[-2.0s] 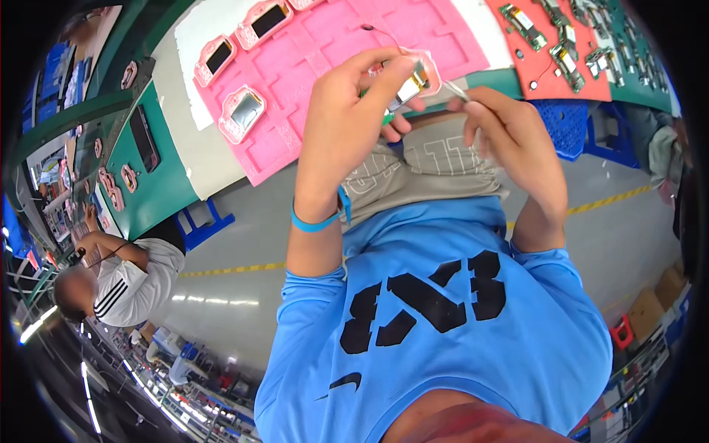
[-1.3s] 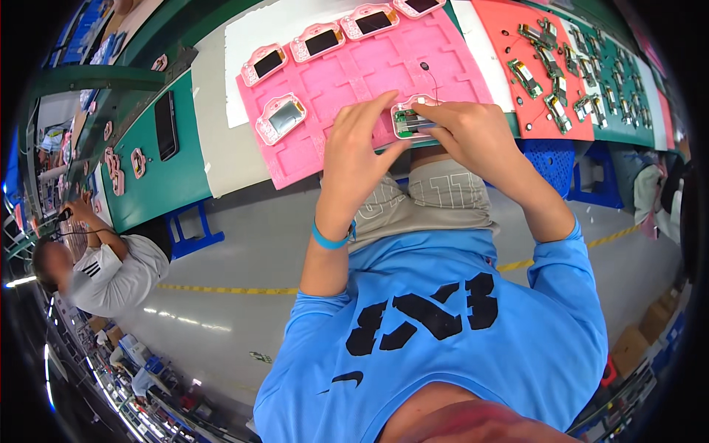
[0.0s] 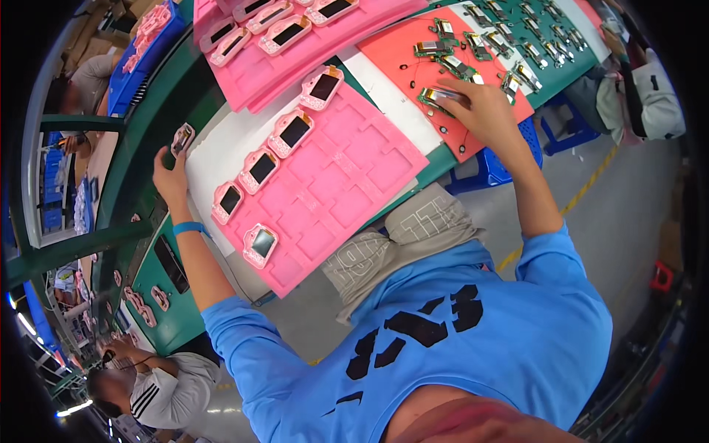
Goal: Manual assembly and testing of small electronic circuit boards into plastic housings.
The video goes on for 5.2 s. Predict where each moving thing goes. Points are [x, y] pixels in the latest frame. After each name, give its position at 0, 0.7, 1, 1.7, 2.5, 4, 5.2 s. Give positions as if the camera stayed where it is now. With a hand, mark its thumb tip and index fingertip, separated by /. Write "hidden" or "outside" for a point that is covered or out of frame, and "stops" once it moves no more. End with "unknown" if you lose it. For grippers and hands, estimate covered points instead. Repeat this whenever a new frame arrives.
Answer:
metal tweezers: [448, 95] [423, 140] [433, 184] [429, 184] [414, 207] [397, 216] [393, 221]
pink housing with screen: [182, 138] [179, 182] stops
green circuit board with battery: [182, 138] [179, 182] stops
pink housing with screen: [260, 245] [312, 230] [361, 203] [365, 197] [365, 197] [365, 197] [364, 205]
green circuit board with battery: [441, 101] [404, 173] [406, 208] [344, 239] [356, 193] [349, 204] [348, 220]
left hand: [179, 153]/[166, 147] [327, 242]/[295, 219] [388, 236]/[357, 214] [360, 224]/[357, 218] [372, 190]/[353, 174] [365, 195]/[343, 179] [363, 216]/[346, 203]
right hand: [444, 101]/[445, 89] [415, 152]/[413, 158] [427, 180]/[427, 185] [430, 196]/[411, 200] [408, 198]/[406, 221] [388, 209]/[398, 235] [396, 228]/[402, 244]

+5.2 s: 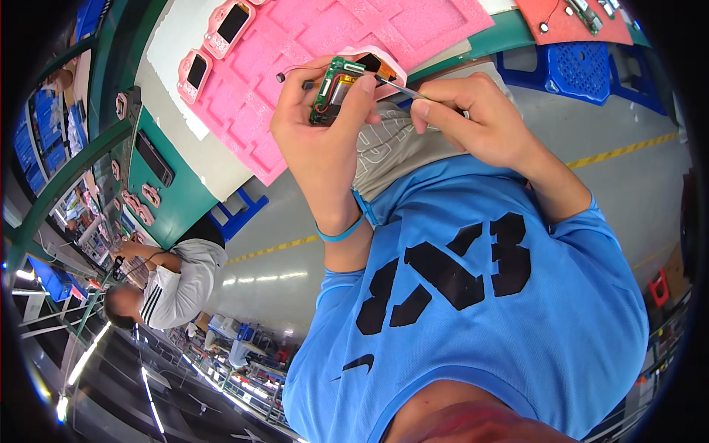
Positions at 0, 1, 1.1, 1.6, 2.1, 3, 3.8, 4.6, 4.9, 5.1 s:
metal tweezers: [419, 96] [412, 102] [411, 101] [414, 103] [474, 53] [395, 28] [406, 31] [461, 26] [472, 24] outside
pink housing with screen: [374, 69] [367, 77] [367, 75] [371, 74] [373, 51] [374, 45] [378, 47] [218, 24] outside outside
green circuit board with battery: [336, 90] [347, 105] [347, 104] [349, 101] [364, 69] [366, 49] [370, 51] [218, 26] outside outside
green circuit board with battery: [585, 13] [585, 13] [585, 13] [585, 13] [585, 13] [585, 13] [585, 13] [585, 13] [585, 13] outside
left hand: [370, 84]/[346, 64] [369, 102]/[366, 88] [367, 101]/[365, 85] [374, 96]/[368, 82] [342, 38]/[359, 20] [385, 74]/[329, 3] [393, 74]/[338, 7] [233, 54]/[194, 35] [162, 8]/[148, 7] [172, 2]/[152, 3]
right hand: [423, 108]/[428, 132] [418, 116]/[423, 136] [419, 116]/[422, 135] [417, 117]/[418, 138] [458, 64]/[438, 49] [403, 48]/[389, 26] [422, 43]/[411, 25] [449, 36]/[462, 32] [473, 34]/[472, 24] outside

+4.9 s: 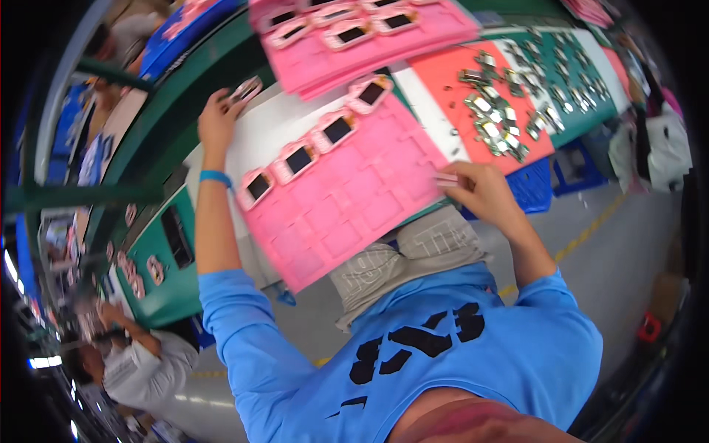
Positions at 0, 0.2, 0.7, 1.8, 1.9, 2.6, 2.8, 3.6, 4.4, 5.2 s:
metal tweezers: [450, 179] [513, 133] [518, 131] [435, 198] [439, 195] [433, 211] [425, 218] [418, 226] [409, 222] [407, 223]
pink housing with screen: [244, 91] [248, 87] [232, 138] stops
green circuit board with battery: [244, 91] [248, 87] [232, 138] stops
pink housing with screen: [335, 130] [335, 130] [335, 130] [335, 130] [335, 130] [335, 130] [335, 130] [335, 130] [388, 209] [394, 209]
green circuit board with battery: [510, 144] [494, 138] [498, 139] [353, 260] [355, 258] [382, 191] [381, 189] [379, 194] [378, 220] [388, 218]
left hand: [238, 102]/[227, 91] [247, 101]/[230, 90] [420, 291]/[427, 249] [372, 245]/[370, 237] [373, 244]/[370, 236] [395, 193]/[384, 182] [396, 192]/[385, 180] [384, 198]/[378, 181] [377, 220]/[373, 207] [389, 218]/[388, 213]
right hand: [450, 187]/[450, 180] [504, 140]/[507, 132] [500, 136]/[497, 134] [427, 207]/[423, 204] [432, 205]/[428, 203] [433, 212]/[428, 224] [425, 214]/[425, 228] [409, 215]/[410, 230] [408, 226]/[408, 237] [413, 233]/[419, 237]

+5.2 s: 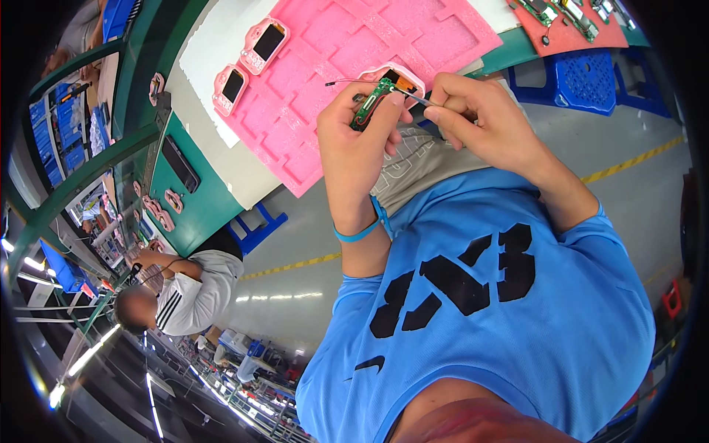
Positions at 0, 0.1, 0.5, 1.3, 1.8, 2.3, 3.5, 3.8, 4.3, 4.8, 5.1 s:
metal tweezers: [423, 102] [428, 105] [483, 66] [416, 59] [466, 33] [470, 36] [552, 9] [537, 65] [492, 121] [462, 55] [456, 73]
pink housing with screen: [395, 85] [396, 84] [402, 66] [394, 66] [352, 53] [202, 2] [150, 58] stops
green circuit board with battery: [373, 102] [373, 98] [400, 77] [378, 76] [340, 63] [201, 2] [150, 58] stops
green circuit board with battery: [537, 9] [537, 9] [537, 9] [537, 9] [537, 9] [537, 9] outside [504, 42] [355, 129] [347, 58] [363, 21]
left hand: [394, 98]/[393, 90] [394, 91]/[393, 85] [386, 43]/[391, 36] [408, 88]/[364, 38] [367, 88]/[319, 49] [199, 18]/[183, 17] [474, 148]/[480, 132] [486, 97]/[499, 74] [322, 102]/[350, 102] [370, 53]/[368, 67] [391, 29]/[374, 29]
right hand: [434, 117]/[443, 122] [434, 117]/[443, 123] [455, 82]/[436, 62] [424, 69]/[404, 46] [470, 42]/[471, 29] [466, 36]/[468, 26] [537, 18]/[549, 8] [508, 73]/[522, 47] [462, 134]/[457, 109] [477, 63]/[458, 76] [455, 61]/[443, 75]

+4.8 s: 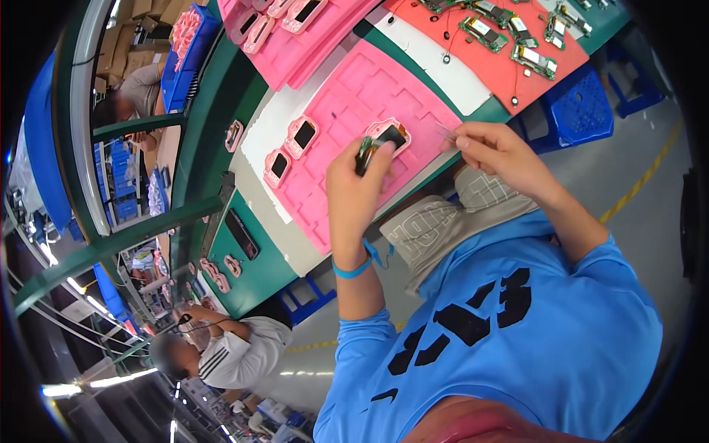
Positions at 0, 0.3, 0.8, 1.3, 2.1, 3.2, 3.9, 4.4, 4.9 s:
metal tweezers: [452, 134] [448, 150] [433, 168] [429, 170] [426, 169] [408, 173] [409, 162] [411, 165] [406, 155]
green circuit board with battery: [367, 154] [376, 123] [366, 129] [365, 131] [366, 130] [353, 134] [364, 134] [361, 131] [358, 130]
left hand: [384, 147]/[385, 157] [398, 124]/[387, 125] [390, 129]/[384, 126] [388, 133]/[380, 127] [387, 132]/[380, 126] [375, 139]/[367, 130] [385, 138]/[377, 123] [382, 136]/[376, 121] [379, 133]/[373, 119]
right hand: [463, 138]/[453, 152] [446, 141]/[439, 154] [426, 154]/[424, 172] [420, 157]/[419, 175] [420, 157]/[419, 171] [399, 160]/[397, 170] [407, 158]/[406, 167] [405, 153]/[406, 163] [404, 150]/[403, 161]

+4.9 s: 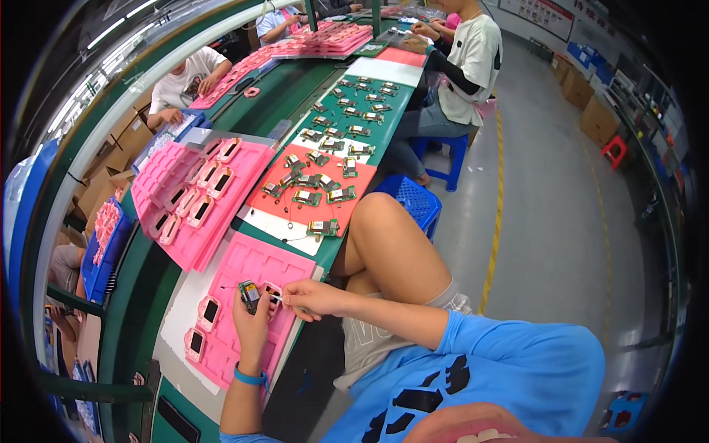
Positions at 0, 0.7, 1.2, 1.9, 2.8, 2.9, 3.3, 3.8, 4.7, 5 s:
metal tweezers: [288, 302] [296, 272] [300, 289] [301, 313] [301, 307] stops
green circuit board with battery: [249, 295] [252, 295] [253, 297] [258, 296] [265, 307] [267, 307] stops
left hand: [265, 295]/[258, 287] [270, 295]/[263, 287] [270, 293]/[261, 286] [273, 297]/[266, 288] [273, 306]/[274, 300] [275, 307]/[277, 301] [278, 309]/[279, 301] stops
right hand: [285, 299]/[288, 307] [301, 284]/[296, 288] [299, 290]/[291, 290] [293, 305]/[296, 316] [296, 305]/[299, 310] [298, 307]/[300, 310] [304, 308]/[305, 309] [307, 309]/[308, 310] stops

